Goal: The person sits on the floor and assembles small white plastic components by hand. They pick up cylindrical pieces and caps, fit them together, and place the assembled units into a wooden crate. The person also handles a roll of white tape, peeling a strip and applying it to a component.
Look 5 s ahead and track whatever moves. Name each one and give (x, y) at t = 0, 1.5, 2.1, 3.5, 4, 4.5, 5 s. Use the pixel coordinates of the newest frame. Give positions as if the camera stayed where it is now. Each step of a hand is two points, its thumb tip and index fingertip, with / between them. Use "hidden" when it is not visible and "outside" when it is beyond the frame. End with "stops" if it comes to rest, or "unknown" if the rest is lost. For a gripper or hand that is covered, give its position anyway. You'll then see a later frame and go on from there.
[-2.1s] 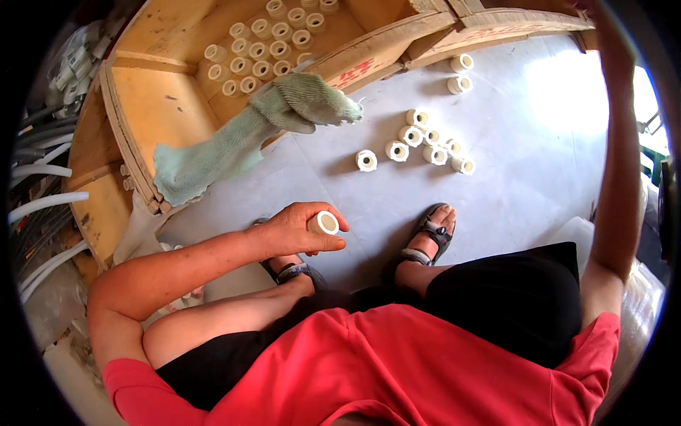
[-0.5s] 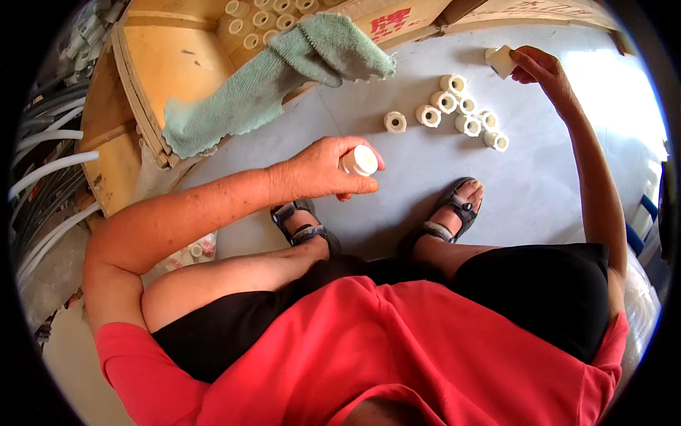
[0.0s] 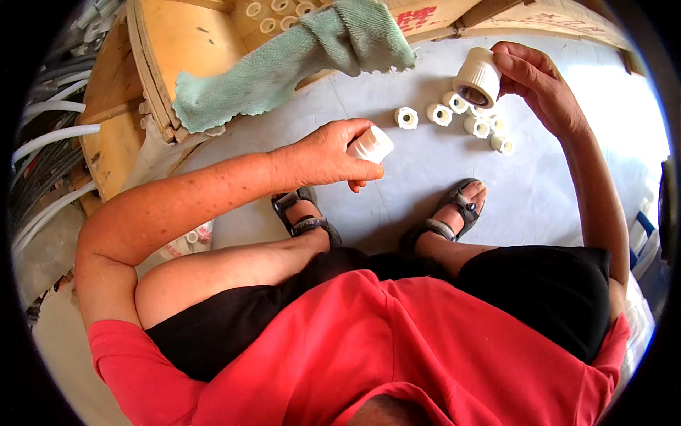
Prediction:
white plastic pipe fitting: (371, 146) (181, 62) hidden hidden outside (244, 29) (244, 31)
white plastic pipe fitting: (478, 78) (249, 53) outside outside outside outside outside
left hand: (383, 173)/(380, 156) (306, 71)/(314, 14) outside outside (259, 0)/(242, 3) (253, 33)/(243, 28) outside
right hand: (504, 57)/(481, 60) (368, 40)/(355, 36) outside outside outside outside outside

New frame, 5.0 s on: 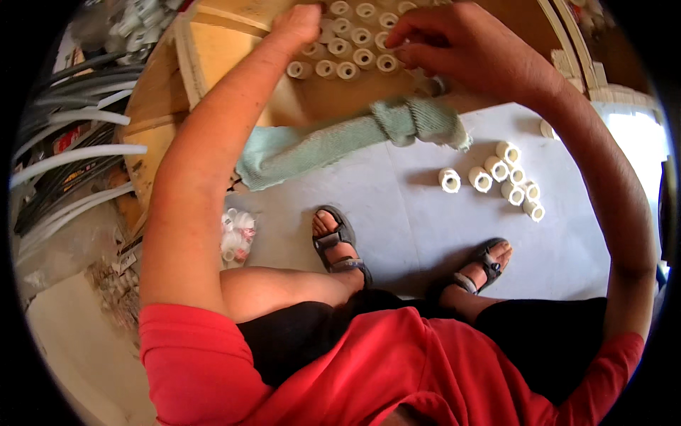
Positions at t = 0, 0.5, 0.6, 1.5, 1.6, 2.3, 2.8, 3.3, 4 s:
white plastic pipe fitting: (326, 31) (342, 37) (353, 37) hidden hidden hidden hidden hidden hidden
white plastic pipe fitting: (533, 211) (533, 211) (533, 211) (533, 211) (534, 210) (523, 230) (514, 254) (500, 261) (499, 255)
left hand: (316, 28)/(319, 12) (312, 34)/(312, 21) (321, 29)/(317, 19) outside (428, 65)/(423, 48) (438, 298)/(460, 265) (468, 280)/(489, 214) (468, 276)/(481, 227) (479, 255)/(470, 236)
right hand: (409, 54)/(403, 44) (408, 48)/(404, 43) (418, 45)/(413, 39) (536, 208)/(547, 185) (522, 218)/(540, 193) (515, 238)/(512, 202) (503, 263)/(497, 212) (495, 272)/(487, 218) (498, 263)/(486, 210)

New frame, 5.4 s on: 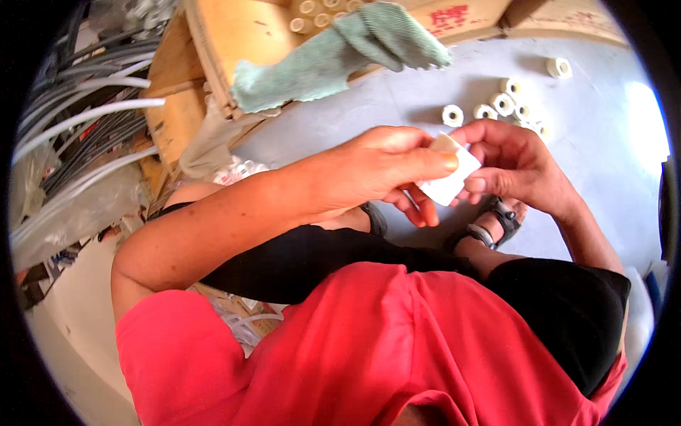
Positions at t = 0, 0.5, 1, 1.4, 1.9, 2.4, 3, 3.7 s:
white plastic pipe fitting: (447, 170) (452, 165) (441, 175) (444, 174) (444, 156) (440, 174) stops
left hand: (454, 158)/(458, 170) (449, 133)/(469, 171) (450, 151)/(449, 184) (457, 165)/(451, 182) (446, 188)/(454, 138) (440, 204)/(450, 153) (441, 211)/(454, 160) (441, 209)/(453, 160)
right hand: (469, 181)/(446, 145) (478, 179)/(462, 151) (469, 191)/(454, 163) (474, 187)/(472, 168) (475, 176)/(470, 158) (488, 180)/(485, 168) (531, 138)/(528, 117) (538, 127)/(534, 115)

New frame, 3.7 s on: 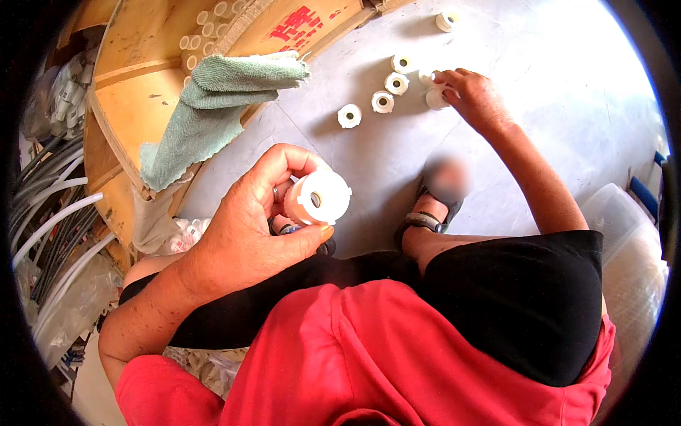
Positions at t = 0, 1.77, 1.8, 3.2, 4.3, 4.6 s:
white plastic pipe fitting: (317, 199) (322, 196) (322, 196) (325, 198) (321, 210) (321, 219)
white plastic pipe fitting: (437, 98) (461, 89) (461, 90) (373, 203) (366, 219) (365, 231)
white plastic pipe fitting: (429, 77) (456, 50) stops
left hand: (327, 230)/(322, 177) (329, 227)/(326, 174) (329, 227)/(326, 174) (332, 222)/(339, 176) (347, 254)/(341, 203) (356, 266)/(354, 225)
right hand: (447, 89)/(440, 79) (461, 95)/(425, 86) (460, 96)/(425, 87) (375, 189)/(364, 186) (368, 212)/(365, 201) (367, 226)/(362, 210)

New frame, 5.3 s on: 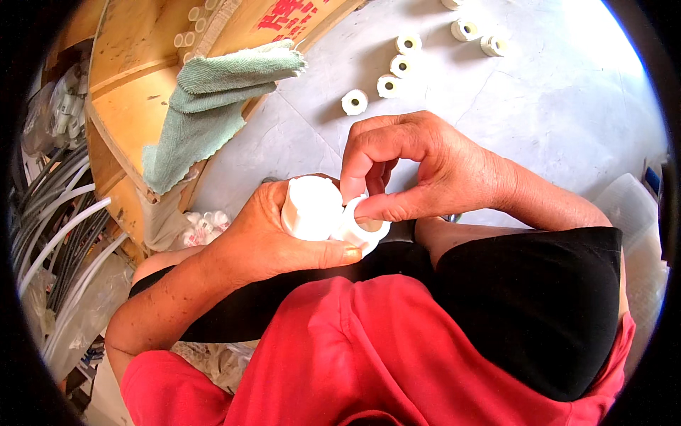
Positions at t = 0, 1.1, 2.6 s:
white plastic pipe fitting: (312, 209) (296, 218) (284, 182)
white plastic pipe fitting: (360, 225) (354, 234) (345, 202)
white plastic pipe fitting: (465, 29) (465, 29) (407, 153)
left hand: (358, 255)/(357, 214) (352, 268)/(351, 212) (349, 237)/(358, 184)
right hand: (368, 216)/(359, 199) (499, 52)/(480, 30) (431, 178)/(417, 169)

